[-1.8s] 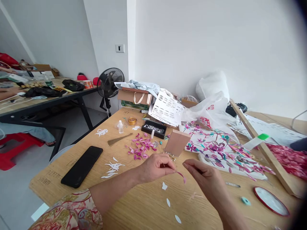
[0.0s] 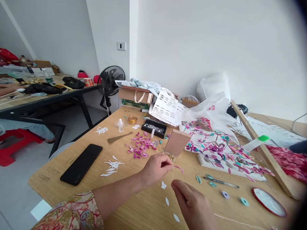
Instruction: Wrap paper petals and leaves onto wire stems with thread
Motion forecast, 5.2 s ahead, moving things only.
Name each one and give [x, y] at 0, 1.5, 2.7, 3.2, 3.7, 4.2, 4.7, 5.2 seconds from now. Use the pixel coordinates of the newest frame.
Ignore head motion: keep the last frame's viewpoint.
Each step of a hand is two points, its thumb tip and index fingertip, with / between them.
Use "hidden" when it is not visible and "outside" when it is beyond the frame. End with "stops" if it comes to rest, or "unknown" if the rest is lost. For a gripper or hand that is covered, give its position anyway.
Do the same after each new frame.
pink petal on wire stem: [178, 167] [183, 177] [186, 172] [194, 188] [182, 179] [187, 173] [186, 178] [187, 177]
thin pale pink thread: [225, 218] [237, 226] [229, 217] [246, 223] [242, 226] outside outside [233, 222]
left hand: [172, 167]/[173, 170] [179, 175]/[179, 181] [178, 171]/[180, 175] [187, 184]/[188, 187] [183, 178]/[183, 183] [181, 171]/[182, 175] [181, 177]/[181, 180] [187, 174]/[184, 177]
right hand: [174, 186]/[173, 193] [181, 187]/[179, 195] [176, 182]/[174, 189] [189, 174]/[188, 180] [183, 184]/[181, 191] [176, 181]/[174, 190] [184, 187]/[183, 199] [178, 186]/[176, 195]

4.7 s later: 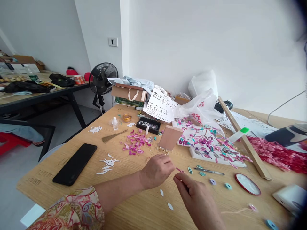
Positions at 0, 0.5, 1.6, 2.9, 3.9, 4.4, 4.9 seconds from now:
pink petal on wire stem: [178, 169] [179, 168] [181, 169] [180, 168] [179, 161] [178, 165] [175, 162]
thin pale pink thread: [230, 212] [218, 203] [228, 197] [231, 201] [207, 185] [209, 191] [214, 201]
left hand: [174, 169]/[174, 171] [179, 165]/[176, 168] [179, 168]/[179, 171] [180, 167]/[179, 172] [174, 160]/[175, 167] [175, 162]/[174, 168] [172, 158]/[170, 163]
right hand: [176, 177]/[176, 188] [172, 177]/[170, 185] [184, 172]/[181, 174] [183, 168]/[183, 174] [172, 175]/[168, 180] [176, 177]/[169, 172] [171, 178]/[167, 176]

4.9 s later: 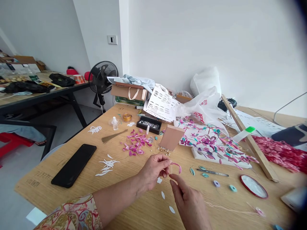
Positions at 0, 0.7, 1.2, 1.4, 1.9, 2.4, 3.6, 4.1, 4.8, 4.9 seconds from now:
pink petal on wire stem: [177, 165] [175, 168] [177, 169] [176, 169] [175, 163] [172, 160] [182, 177] [175, 171] [177, 169] [176, 173]
thin pale pink thread: [218, 207] [185, 187] [231, 211] [231, 210] [227, 207] [168, 166] [232, 204] [216, 202] [229, 205] [233, 206]
left hand: [173, 160]/[171, 166] [174, 159]/[172, 165] [179, 164]/[176, 170] [178, 165]/[176, 171] [174, 159]/[172, 165] [169, 157]/[169, 164] [173, 173]/[179, 179] [173, 161]/[173, 166] [174, 161]/[175, 167] [174, 164]/[176, 169]
right hand: [172, 181]/[168, 179] [191, 187]/[189, 182] [180, 171]/[182, 178] [179, 170]/[182, 178] [178, 171]/[177, 172] [168, 173]/[166, 176] [179, 167]/[178, 175] [168, 170]/[167, 179] [180, 170]/[182, 177] [183, 171]/[184, 176]

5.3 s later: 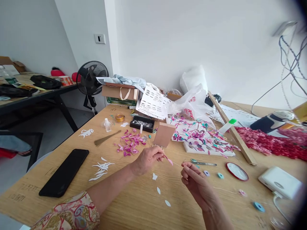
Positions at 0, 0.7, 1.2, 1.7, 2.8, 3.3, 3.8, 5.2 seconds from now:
pink petal on wire stem: [169, 160] [171, 157] [174, 162] [176, 162] [174, 160] [175, 167] [173, 155] [179, 158]
left hand: [163, 153]/[164, 157] [163, 151]/[167, 154] [166, 159]/[171, 160] [169, 163]/[173, 164] [171, 157]/[170, 161] [172, 162]/[172, 166] [170, 157]/[169, 160] [173, 160]/[177, 161]
right hand: [186, 166]/[185, 166] [193, 170]/[190, 168] [174, 166]/[173, 167] [176, 165]/[175, 166] [181, 165]/[176, 164] [180, 170]/[180, 175] [185, 161]/[182, 154] [182, 161]/[181, 162]

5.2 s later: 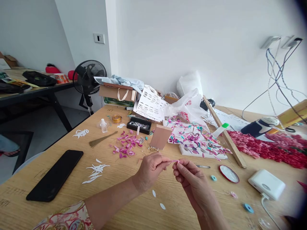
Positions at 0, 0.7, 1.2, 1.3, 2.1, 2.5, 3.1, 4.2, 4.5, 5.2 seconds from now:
pink petal on wire stem: [175, 161] [172, 163] [173, 165] stops
left hand: [170, 162]/[173, 163] [173, 163]/[172, 169] [172, 167]/[172, 173] [172, 168]/[173, 174] [173, 170]/[174, 174] [172, 168]/[172, 173] [173, 169]/[173, 172] [173, 166]/[173, 169] [173, 165]/[171, 169] [173, 169]/[174, 173]
right hand: [178, 164]/[177, 165] [174, 164]/[175, 165] [174, 165]/[175, 166] [173, 166]/[174, 167] [174, 166]/[175, 171] stops

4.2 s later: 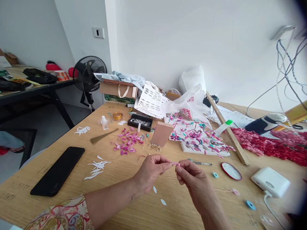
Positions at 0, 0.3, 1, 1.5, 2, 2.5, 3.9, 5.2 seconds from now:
pink petal on wire stem: [175, 164] [174, 162] [174, 164] [172, 162] [171, 163] [167, 157] [170, 166] [171, 166]
thin pale pink thread: [223, 190] [223, 190] [220, 192] [219, 189] [221, 192] [216, 190] [219, 193] [216, 192]
left hand: [174, 163]/[174, 166] [174, 163]/[172, 166] [174, 166]/[175, 170] [174, 163]/[173, 168] [175, 164]/[173, 170] [167, 160]/[167, 162] [170, 167]/[169, 171] [169, 168]/[169, 169]
right hand: [177, 166]/[177, 169] [177, 165]/[177, 166] [176, 164]/[177, 167] [178, 162]/[178, 163] [173, 161]/[170, 162] [173, 171]/[174, 179] [169, 165]/[169, 164] [173, 165]/[172, 169]

